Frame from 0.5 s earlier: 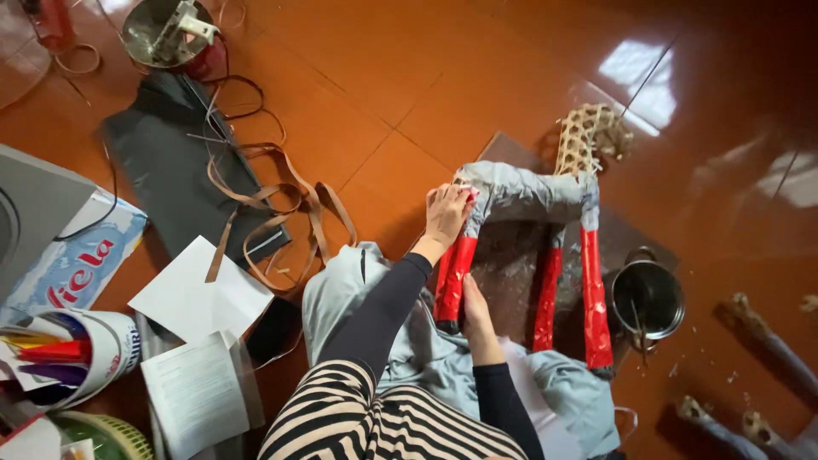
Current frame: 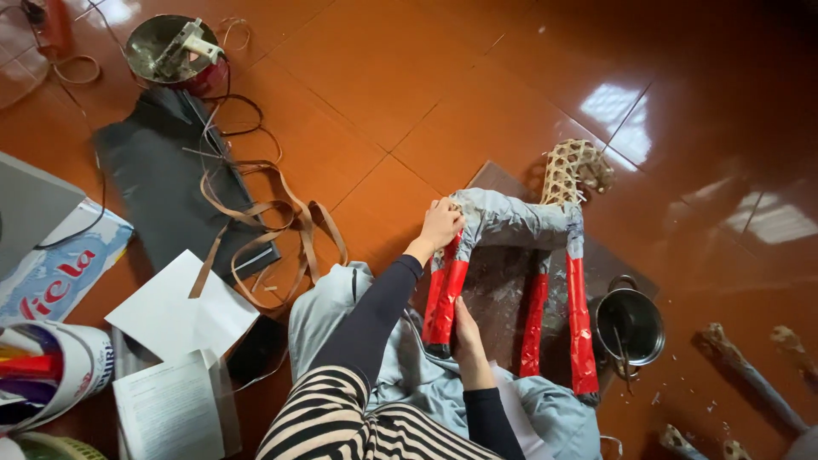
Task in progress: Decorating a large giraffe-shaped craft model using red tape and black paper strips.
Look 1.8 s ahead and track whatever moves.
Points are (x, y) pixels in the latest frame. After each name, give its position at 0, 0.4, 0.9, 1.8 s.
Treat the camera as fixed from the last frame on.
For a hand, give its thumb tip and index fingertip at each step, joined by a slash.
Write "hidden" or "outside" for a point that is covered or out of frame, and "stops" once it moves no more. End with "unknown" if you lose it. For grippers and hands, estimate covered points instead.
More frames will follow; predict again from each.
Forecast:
giraffe craft model with red legs: (514, 236) (517, 230) (539, 176) (408, 151)
left hand: (464, 219)/(458, 222) (467, 224)/(465, 217) (459, 257)/(465, 244) (364, 289)/(347, 251)
right hand: (460, 296)/(441, 294) (456, 295)/(444, 293) (504, 237)/(494, 222) (413, 286)/(427, 251)

